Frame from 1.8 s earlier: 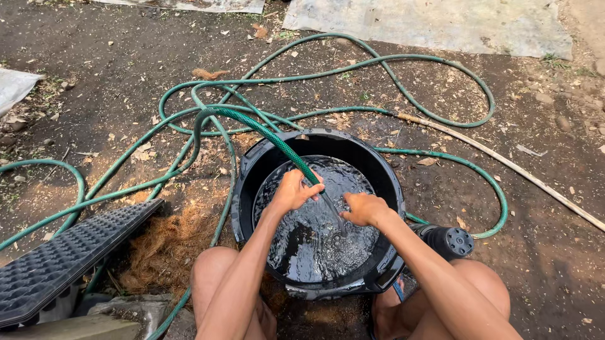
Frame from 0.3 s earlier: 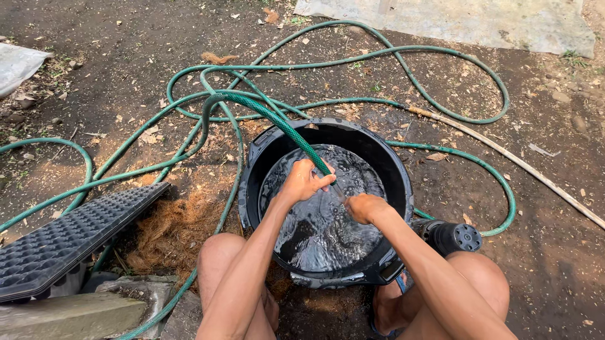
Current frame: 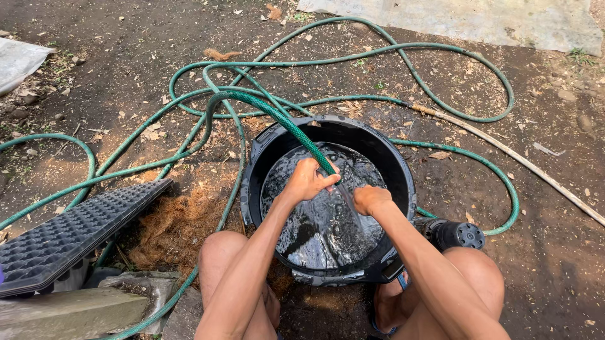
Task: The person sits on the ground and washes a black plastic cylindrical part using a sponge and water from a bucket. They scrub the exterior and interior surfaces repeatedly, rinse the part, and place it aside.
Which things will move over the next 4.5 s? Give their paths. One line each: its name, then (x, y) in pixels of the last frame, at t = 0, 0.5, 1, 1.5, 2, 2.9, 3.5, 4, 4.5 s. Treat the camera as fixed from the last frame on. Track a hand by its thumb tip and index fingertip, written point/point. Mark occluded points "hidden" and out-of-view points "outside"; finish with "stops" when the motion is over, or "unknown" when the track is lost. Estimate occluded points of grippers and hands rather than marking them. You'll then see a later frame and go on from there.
green garden hose: (285, 123) (274, 124) (268, 117) (254, 107) (254, 110) (253, 99) (259, 97) (254, 103) (254, 94)
left hand: (338, 178)/(334, 174) (330, 179)/(328, 173) (324, 170)/(321, 166) (315, 159)/(313, 155) (312, 156)/(310, 153) (311, 150)/(308, 146) (317, 167)/(310, 164) (324, 183)/(317, 173) (317, 211)/(315, 204)
right hand: (357, 199)/(359, 198) (366, 201)/(368, 199) (363, 198)/(369, 195) (355, 183)/(361, 181) (337, 174)/(337, 166) (329, 184)/(330, 174) (302, 143)/(305, 127) (285, 144)/(294, 151) (289, 136)/(291, 146)

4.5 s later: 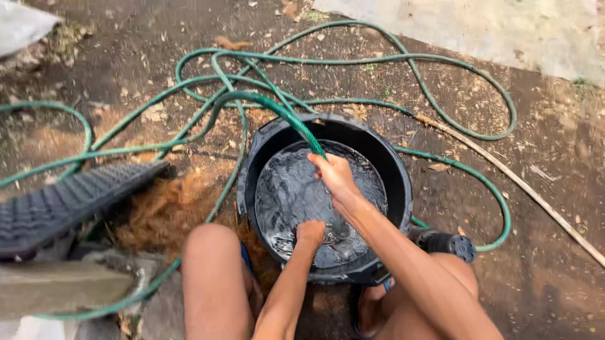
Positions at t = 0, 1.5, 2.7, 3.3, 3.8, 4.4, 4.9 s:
left hand: (323, 228)/(321, 220) (327, 238)/(326, 227) (334, 246)/(336, 237) (300, 199)/(302, 192) (302, 180)/(310, 177) (308, 193)/(303, 179) (310, 194)/(301, 183)

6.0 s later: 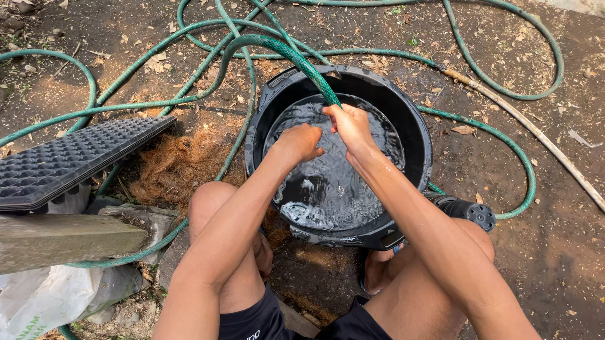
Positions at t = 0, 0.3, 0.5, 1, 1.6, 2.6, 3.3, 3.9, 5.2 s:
green garden hose: (296, 57) (295, 57) (295, 57) (297, 59) (298, 61) (298, 62) (296, 63) (291, 62) (281, 65)
left hand: (322, 154)/(313, 141) (322, 154)/(313, 141) (323, 155)/(313, 142) (324, 155)/(314, 142) (325, 157)/(316, 143) (325, 159)/(317, 146) (324, 161)/(316, 145) (337, 174)/(330, 150) (346, 124)/(344, 121)
right hand: (326, 110)/(328, 119) (325, 109)/(325, 118) (324, 110)/(326, 119) (327, 111)/(327, 119) (328, 114)/(329, 122) (329, 115)/(326, 121) (327, 115)/(326, 123) (333, 102)/(327, 118) (375, 97)/(378, 88)

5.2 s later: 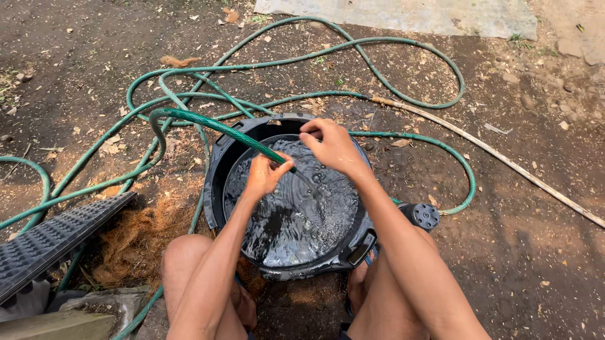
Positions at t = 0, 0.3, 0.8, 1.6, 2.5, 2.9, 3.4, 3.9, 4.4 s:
green garden hose: (222, 127) (206, 129) (191, 121) (240, 188) (244, 187) (256, 251) (251, 252) (247, 258) (227, 248)
left hand: (291, 164)/(289, 162) (277, 151)/(272, 149) (262, 139)/(257, 138) (305, 225)/(300, 219) (292, 184)/(299, 185) (264, 240)/(285, 229) (259, 239)/(281, 229) (260, 242)/(279, 242) (325, 220)/(318, 214)
right hand: (302, 137)/(304, 129) (317, 141)/(319, 137) (322, 146)/(323, 144) (324, 158)/(326, 152) (313, 163)/(314, 157) (320, 169)/(324, 162) (317, 172)/(319, 166) (316, 169)/(319, 159) (414, 148)/(413, 127)

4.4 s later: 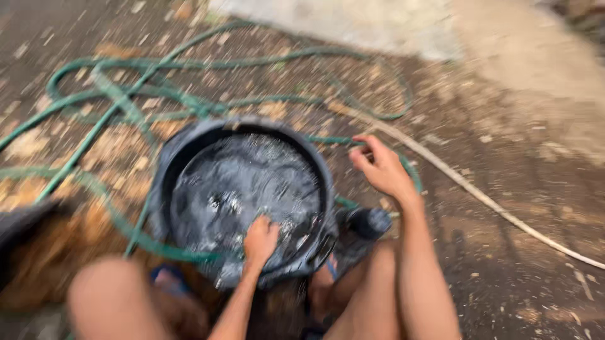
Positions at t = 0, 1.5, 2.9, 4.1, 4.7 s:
green garden hose: (175, 253) (108, 189) (146, 186) stops
left hand: (277, 221)/(271, 216) (113, 186)/(108, 192) (151, 196)/(139, 202) (133, 207)/(118, 206) (139, 201)/(127, 198)
right hand: (356, 156)/(356, 136) (298, 191)/(296, 177) (297, 192)/(296, 182) (394, 280)/(417, 260) (361, 224)/(392, 213)

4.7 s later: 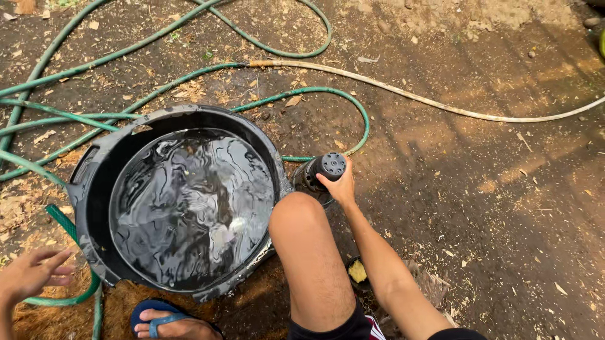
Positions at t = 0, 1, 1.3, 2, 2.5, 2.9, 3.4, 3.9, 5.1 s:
stack of small black plastic pots: (328, 169) (182, 115) (160, 126) (130, 145) (149, 152) (342, 146) (389, 213) (393, 205) (393, 205)
left hand: (75, 246)/(63, 247) (143, 151)/(155, 140) (143, 147)/(151, 151) (120, 148)/(131, 140) (79, 177)/(136, 150) (145, 188)/(149, 186) (126, 215)/(127, 214) (139, 217)/(140, 210) (216, 180)/(213, 167)
right hand: (316, 173)/(342, 151) (189, 98)/(191, 92) (173, 116)/(178, 110) (159, 172)/(144, 105) (163, 144)/(166, 121) (362, 148)/(346, 143) (387, 214)/(401, 221) (367, 272)/(373, 258) (342, 187)/(347, 169)

